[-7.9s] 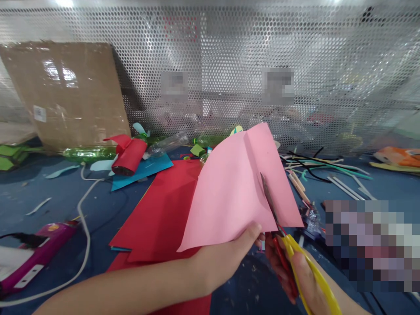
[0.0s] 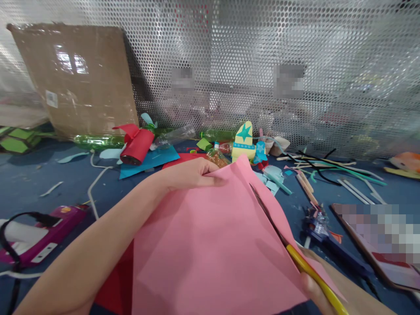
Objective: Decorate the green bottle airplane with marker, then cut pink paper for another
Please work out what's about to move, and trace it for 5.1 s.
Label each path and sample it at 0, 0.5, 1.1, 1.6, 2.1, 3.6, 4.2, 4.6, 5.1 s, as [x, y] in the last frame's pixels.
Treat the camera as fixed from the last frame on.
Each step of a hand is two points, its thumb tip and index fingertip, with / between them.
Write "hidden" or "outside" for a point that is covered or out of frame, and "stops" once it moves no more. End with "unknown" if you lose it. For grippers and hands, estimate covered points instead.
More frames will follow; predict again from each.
pink paper sheet: [213, 242] [217, 243] [215, 239] [216, 241] [215, 242] [213, 242] [214, 252] stops
left hand: [228, 185]/[212, 189] [230, 188]/[244, 173] [230, 185]/[245, 166] [230, 186]/[245, 167] [228, 188]/[243, 168] [229, 189]/[244, 167] [235, 199]/[251, 173] stops

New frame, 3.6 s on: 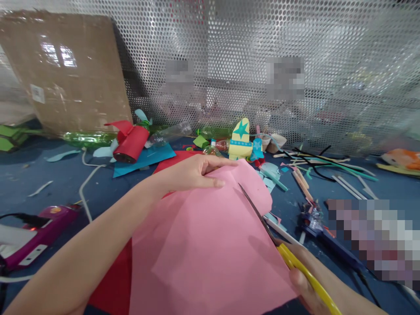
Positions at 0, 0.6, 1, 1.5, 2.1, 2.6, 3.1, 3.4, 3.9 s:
pink paper sheet: [209, 241] [210, 251] [210, 250] [210, 250] [208, 259] [208, 259] stops
yellow and red scissors: [280, 247] [280, 250] [280, 249] [280, 249] [277, 253] stops
left hand: [225, 187]/[241, 164] [231, 197]/[247, 170] [230, 199]/[247, 171] [232, 197]/[247, 169] [234, 209]/[252, 178] [235, 212]/[252, 178] [235, 212]/[252, 178] [233, 212]/[252, 179] [237, 220]/[256, 182]
right hand: [284, 273]/[257, 244] [293, 294]/[248, 247] [292, 289]/[248, 246] [292, 288]/[251, 250] [296, 298]/[250, 252] [297, 305]/[244, 248] [293, 296]/[240, 245] [291, 297]/[242, 247] [293, 297]/[245, 245]

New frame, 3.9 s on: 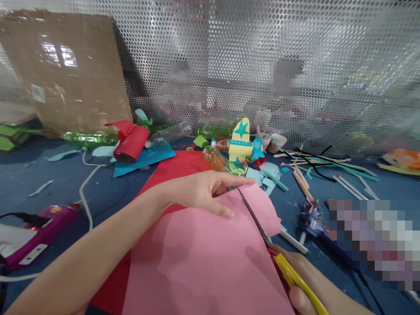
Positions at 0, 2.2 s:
right hand: [293, 298]/[245, 245] [285, 282]/[249, 270]

